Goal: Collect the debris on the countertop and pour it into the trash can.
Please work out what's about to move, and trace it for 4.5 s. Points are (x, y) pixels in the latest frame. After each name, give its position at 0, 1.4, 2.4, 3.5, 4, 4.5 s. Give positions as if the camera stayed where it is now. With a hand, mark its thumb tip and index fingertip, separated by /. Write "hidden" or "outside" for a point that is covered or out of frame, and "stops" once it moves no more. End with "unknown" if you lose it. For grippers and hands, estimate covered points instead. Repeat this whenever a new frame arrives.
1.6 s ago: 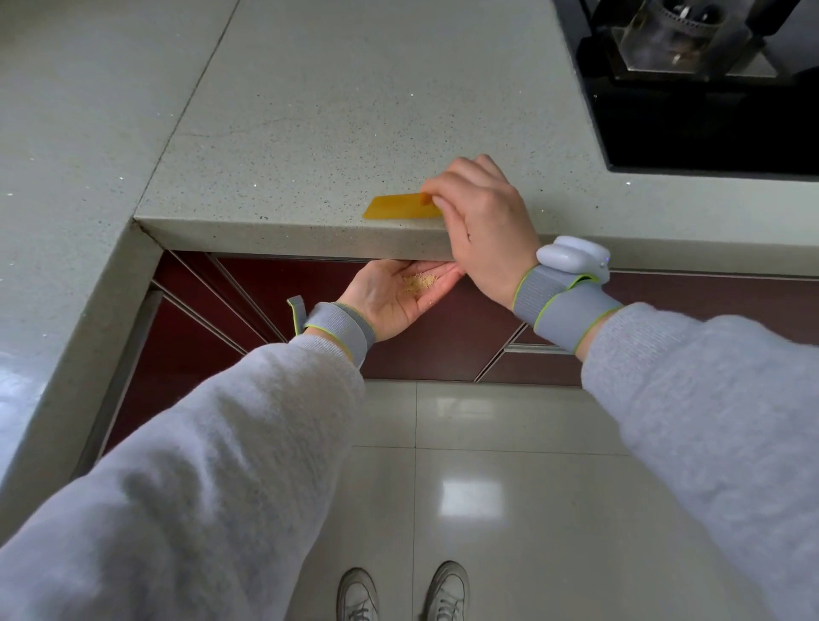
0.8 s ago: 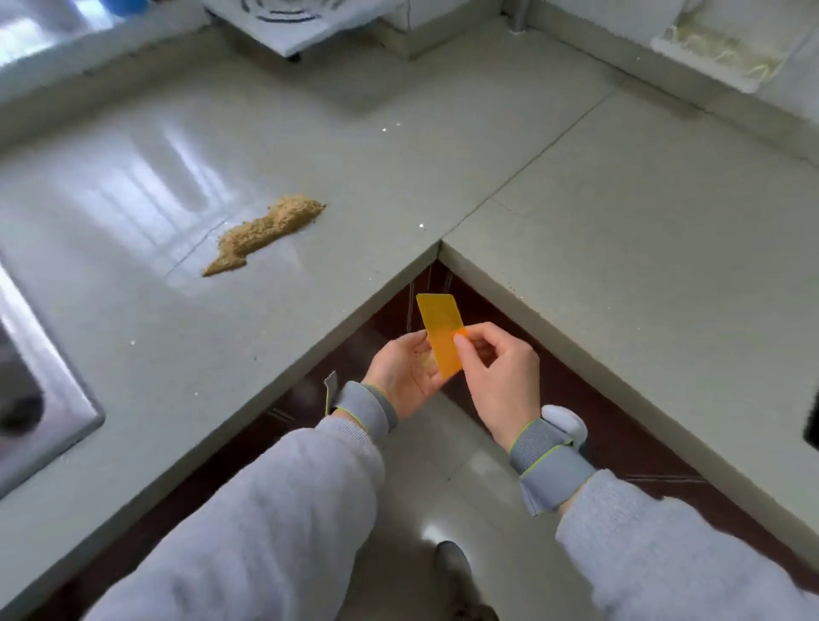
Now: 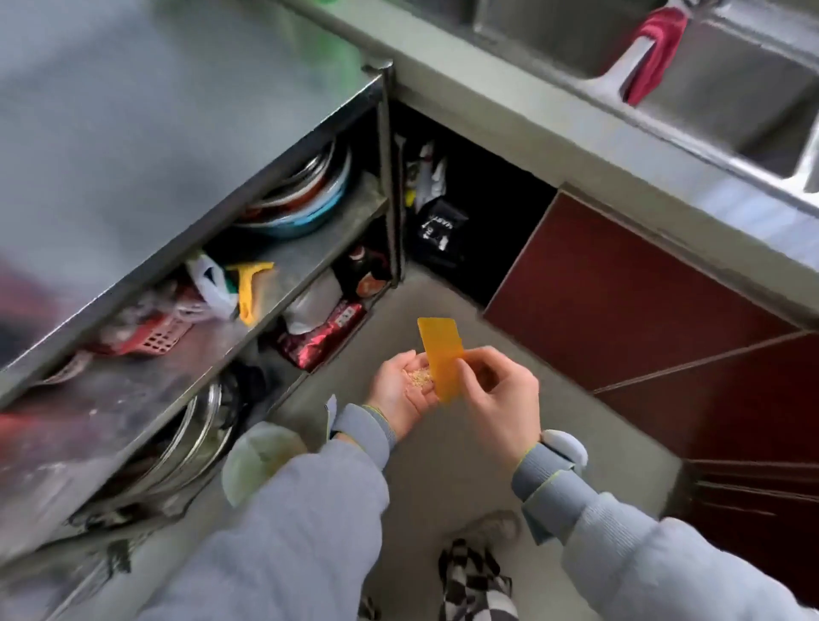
yellow plastic scraper: (443, 355) (273, 471) (500, 307) outside outside outside
left hand: (415, 353)/(442, 353) (228, 480)/(255, 478) (453, 278)/(467, 299) outside outside outside
right hand: (459, 364)/(450, 367) (283, 466)/(283, 474) (515, 320)/(508, 336) outside outside outside

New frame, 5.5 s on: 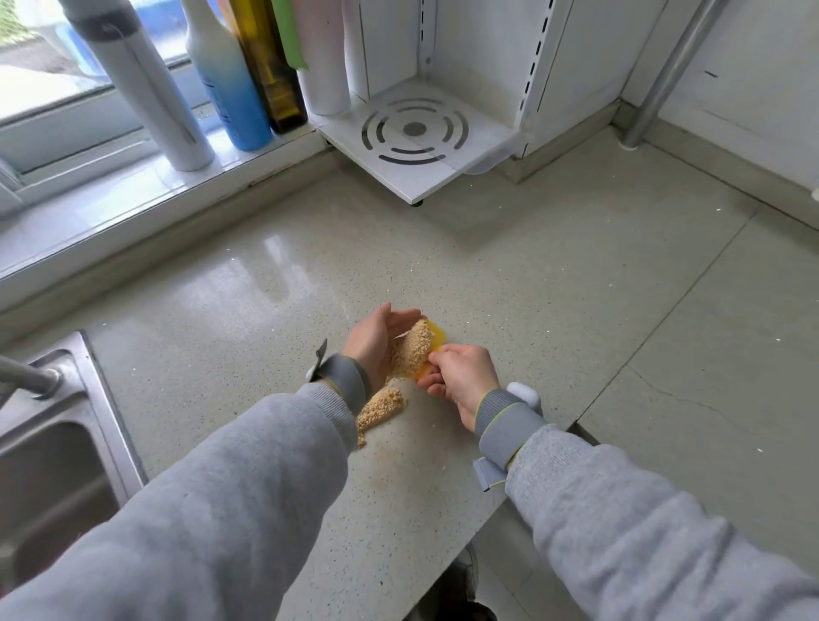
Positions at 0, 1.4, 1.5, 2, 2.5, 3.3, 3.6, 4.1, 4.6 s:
yellow plastic scraper: (427, 346) (319, 357) (307, 367) outside hidden outside outside outside outside
pile of tan crumbs: (412, 348) (305, 371) (292, 380) outside outside outside outside (376, 394) (376, 394)
left hand: (388, 307)/(424, 317) (270, 382)/(295, 342) (259, 396)/(280, 354) outside unknown
right hand: (435, 358)/(427, 363) (336, 374)/(332, 386) (323, 381)/(318, 392) outside unknown

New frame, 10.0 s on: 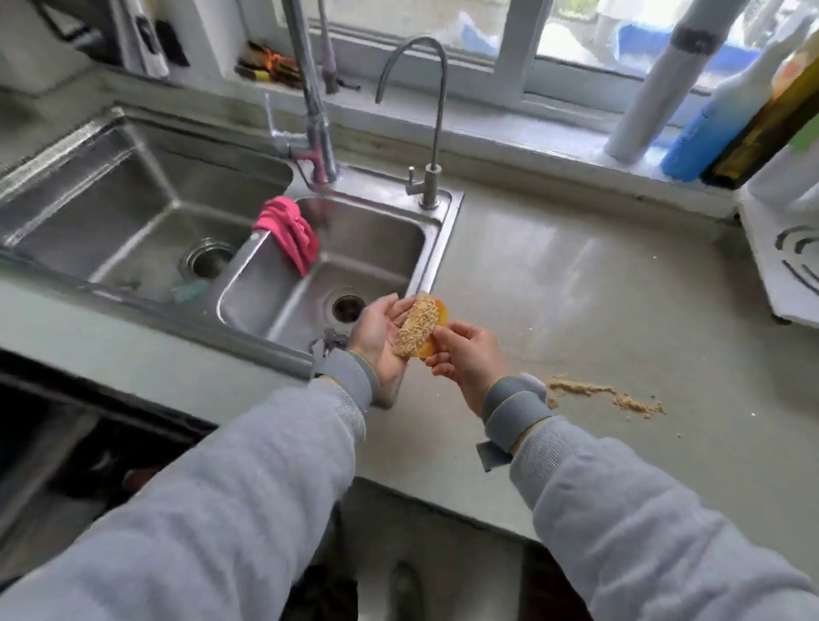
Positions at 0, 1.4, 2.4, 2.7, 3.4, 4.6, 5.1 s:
yellow plastic scraper: (430, 328) outside outside outside outside (173, 515) (506, 418)
pile of tan crumbs: (416, 325) outside hidden hidden hidden (572, 386) (572, 386)
left hand: (396, 300)/(427, 303) outside outside outside outside (43, 517)/(79, 524) (472, 351)/(482, 369)
right hand: (433, 328)/(427, 333) outside outside outside outside (192, 509)/(183, 537) (510, 426)/(513, 429)

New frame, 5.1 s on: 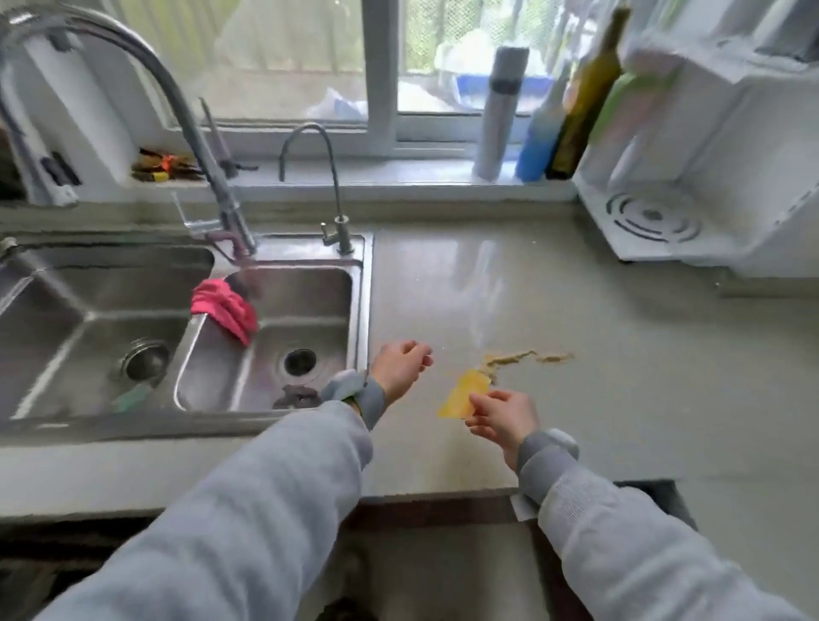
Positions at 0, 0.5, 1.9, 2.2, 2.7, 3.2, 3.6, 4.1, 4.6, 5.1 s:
yellow plastic scraper: (466, 394) (512, 400) (488, 362) (456, 340) (332, 396) outside outside outside outside outside
pile of tan crumbs: (512, 361) (512, 361) (481, 355) (449, 336) (321, 396) outside outside outside (545, 355) (545, 355)
left hand: (425, 349)/(437, 360) (497, 327)/(503, 328) (466, 319)/(498, 344) (430, 308)/(461, 321) (283, 381)/(322, 372) outside unknown
right hand: (471, 400)/(474, 401) (525, 410)/(520, 410) (495, 365)/(491, 373) (464, 344)/(464, 351) (340, 390)/(339, 401) outside outside outside outside outside

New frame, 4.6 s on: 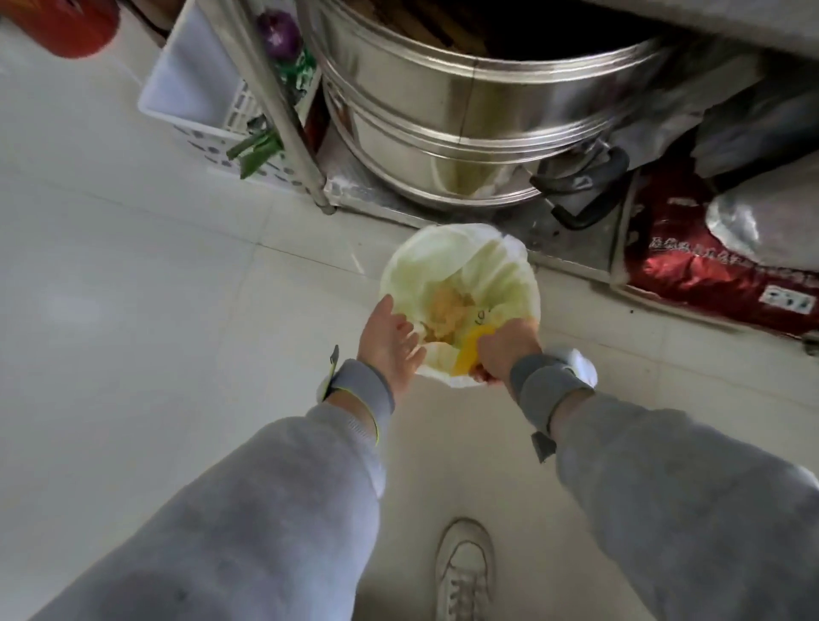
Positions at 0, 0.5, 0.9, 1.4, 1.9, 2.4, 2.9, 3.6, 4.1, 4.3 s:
yellow plastic scraper: (472, 348) (478, 285) (500, 307) hidden hidden hidden hidden hidden hidden hidden
left hand: (396, 296)/(411, 316) (413, 244)/(444, 268) (446, 260)/(460, 280) unknown
right hand: (475, 337)/(473, 354) (491, 282)/(485, 295) (517, 300)/(515, 319) unknown

